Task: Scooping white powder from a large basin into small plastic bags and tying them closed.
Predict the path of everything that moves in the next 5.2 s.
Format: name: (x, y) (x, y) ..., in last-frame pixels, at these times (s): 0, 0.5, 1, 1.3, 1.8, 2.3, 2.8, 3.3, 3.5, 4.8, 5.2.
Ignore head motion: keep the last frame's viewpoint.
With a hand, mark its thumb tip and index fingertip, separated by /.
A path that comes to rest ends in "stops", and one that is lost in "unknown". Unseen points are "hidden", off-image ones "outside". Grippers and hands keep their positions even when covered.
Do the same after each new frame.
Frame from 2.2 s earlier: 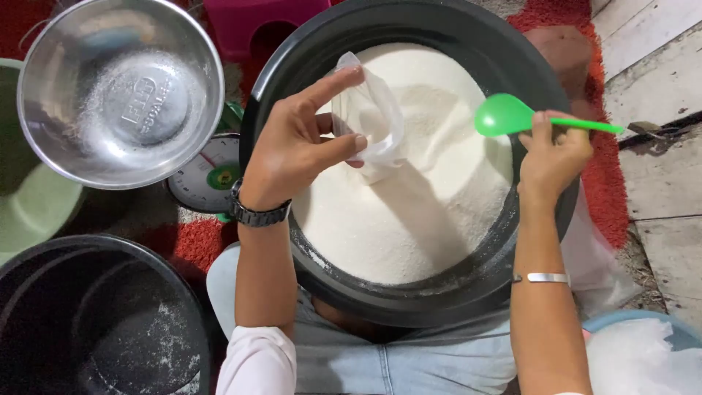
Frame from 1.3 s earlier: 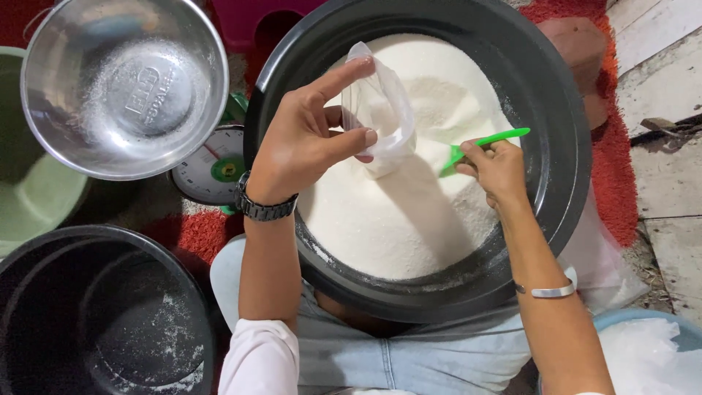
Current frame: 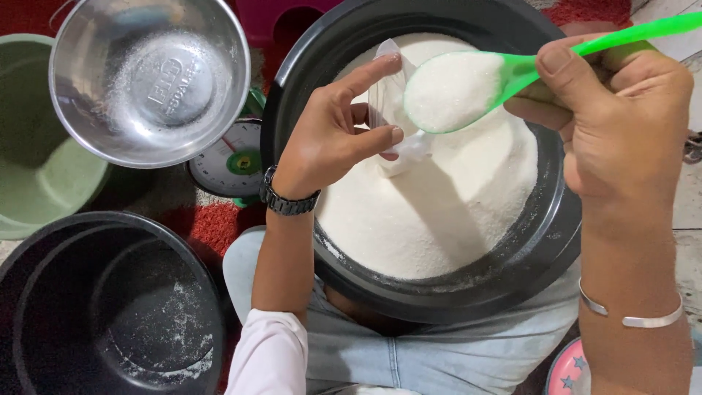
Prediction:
green plastic spoon: (524, 69) (512, 70) (509, 70) (508, 74) (508, 70) (509, 69) (505, 71) (503, 67) (508, 60) (573, 84) (541, 120)
small clear plastic bag: (395, 110) (392, 111) (391, 111) (394, 110) (395, 109) (393, 108) (394, 107) (402, 104) (405, 100) (400, 106) (405, 109)
left hand: (396, 135)/(396, 63) (395, 136)/(397, 62) (397, 136)/(398, 63) (398, 136)/(400, 65) (398, 135)/(399, 64) (397, 136)/(398, 63) (398, 135)/(399, 63) (405, 127)/(409, 56) (409, 118)/(414, 42) (392, 134)/(391, 54) (391, 141)/(392, 61)
right hand: (549, 54)/(554, 54) (533, 53)/(544, 53) (531, 55)/(546, 52) (522, 60)/(539, 58) (522, 60)/(542, 56) (527, 57)/(548, 55) (517, 61)/(543, 59) (510, 59)/(531, 57) (516, 56)/(545, 46) (593, 92)/(607, 87) (550, 121)/(555, 119)

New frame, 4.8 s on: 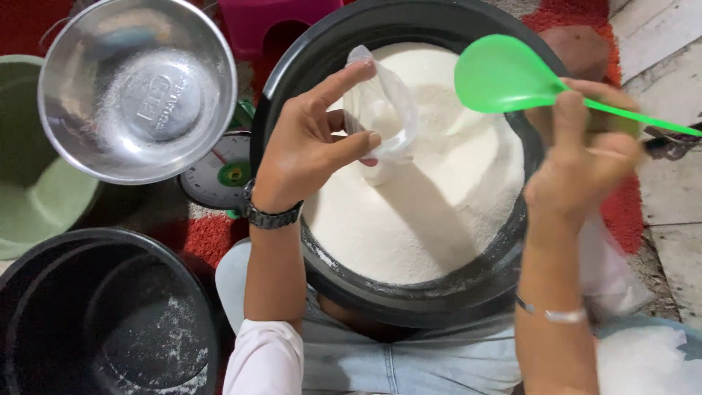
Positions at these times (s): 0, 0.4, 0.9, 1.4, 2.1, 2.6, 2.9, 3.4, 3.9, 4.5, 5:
green plastic spoon: (548, 88) (525, 122) (473, 142) (469, 143) (526, 100) (499, 67) (488, 67) (484, 70) (481, 73) stops
right hand: (567, 95)/(581, 90) (534, 123)/(538, 120) (479, 138)/(480, 137) (480, 140)/(480, 137) (549, 93)/(551, 94) (532, 48)/(528, 50) (508, 46)/(514, 45) (505, 50)/(511, 50) (503, 51)/(513, 49) (497, 57)/(511, 58) (494, 61)/(511, 58)

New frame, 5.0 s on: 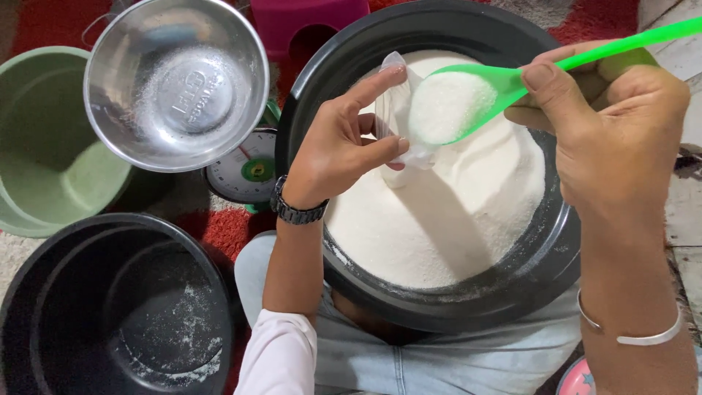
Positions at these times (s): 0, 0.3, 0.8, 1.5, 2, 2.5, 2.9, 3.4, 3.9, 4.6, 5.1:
green plastic spoon: (513, 82) (512, 80) (509, 81) (512, 79) (510, 80) (507, 83) (520, 92) (579, 149) (510, 190) (491, 162) (491, 165)
right hand: (532, 67)/(549, 65) (536, 63)/(546, 61) (523, 70)/(542, 65) (527, 65)/(549, 61) (521, 68)/(545, 63) (514, 73)/(539, 71) (495, 99)/(516, 75) (586, 149)/(594, 145) (518, 189)/(521, 188) (495, 160)/(497, 158) (498, 162)/(497, 163)

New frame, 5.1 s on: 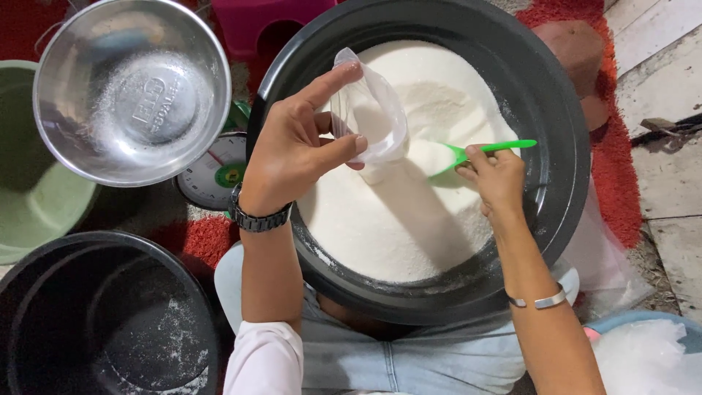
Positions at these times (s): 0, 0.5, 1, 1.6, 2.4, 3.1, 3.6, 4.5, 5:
green plastic spoon: (465, 154) (514, 113) (510, 60) (493, 56) (466, 70) (460, 76) (459, 75) (451, 82) (451, 80)
small clear plastic bag: (370, 115) (367, 113) (372, 117) (366, 129) stops
left hand: (360, 144)/(356, 66) (362, 143)/(354, 64) (366, 138)/(365, 66) (360, 148)/(355, 75) stops
right hand: (471, 150)/(471, 151) (534, 109)/(535, 110) (536, 43)/(533, 45) (516, 38)/(519, 41) (482, 55)/(491, 55) (474, 60)/(487, 63) (472, 55)/(479, 62) (460, 66)/(471, 67) (459, 62)/(471, 67)

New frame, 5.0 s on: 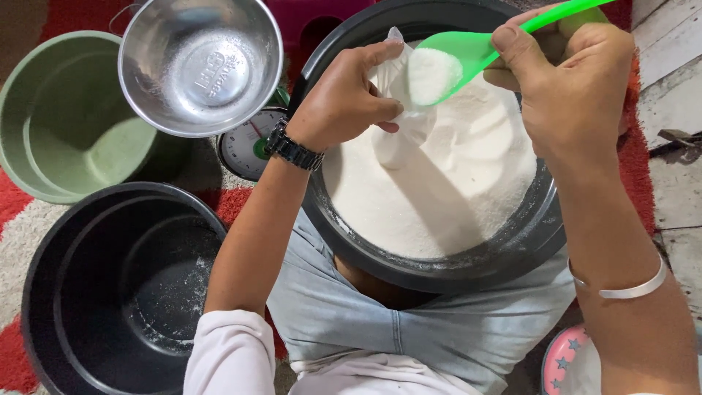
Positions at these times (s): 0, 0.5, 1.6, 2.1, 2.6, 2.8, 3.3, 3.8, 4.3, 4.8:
green plastic spoon: (488, 47) (488, 39) (439, 121) (453, 77) (503, 111) (531, 126) (480, 150) (542, 82) (520, 32) (517, 18)
left hand: (394, 112)/(399, 49) (395, 111)/(400, 51) (391, 112)/(398, 56) (384, 108)/(397, 47) (381, 114)/(391, 46) (379, 115)/(388, 47) (387, 114)/(394, 49) (387, 117)/(395, 50) stops
right hand: (497, 31)/(507, 36) (496, 29)/(514, 47) (463, 131)/(419, 108) (474, 98)/(457, 76) (506, 109)/(506, 100) (536, 120)/(539, 120) (485, 144)/(485, 149) (562, 74)/(567, 79) outside outside

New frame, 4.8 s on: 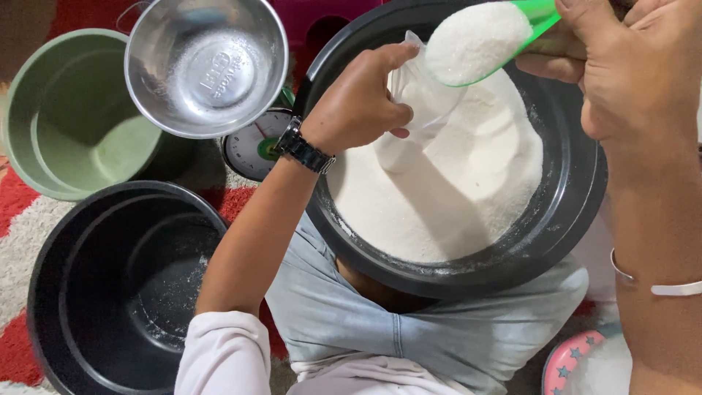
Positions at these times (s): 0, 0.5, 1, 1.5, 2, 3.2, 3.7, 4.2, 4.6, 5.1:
green plastic spoon: (543, 13) (550, 32) (542, 40) (537, 40) (541, 37) (536, 34) (532, 39) stops
left hand: (404, 116)/(413, 51) (405, 125)/(420, 59) (409, 132)/(425, 63) (411, 128)/(424, 63) (410, 129)/(424, 62) (403, 132)/(419, 69) stops
right hand: outside (576, 4)/(580, 14) (566, 14)/(576, 23) (563, 12)/(576, 24) (566, 12)/(574, 20) (552, 16)/(562, 25) (550, 15)/(560, 27) (547, 20)/(562, 27) stops

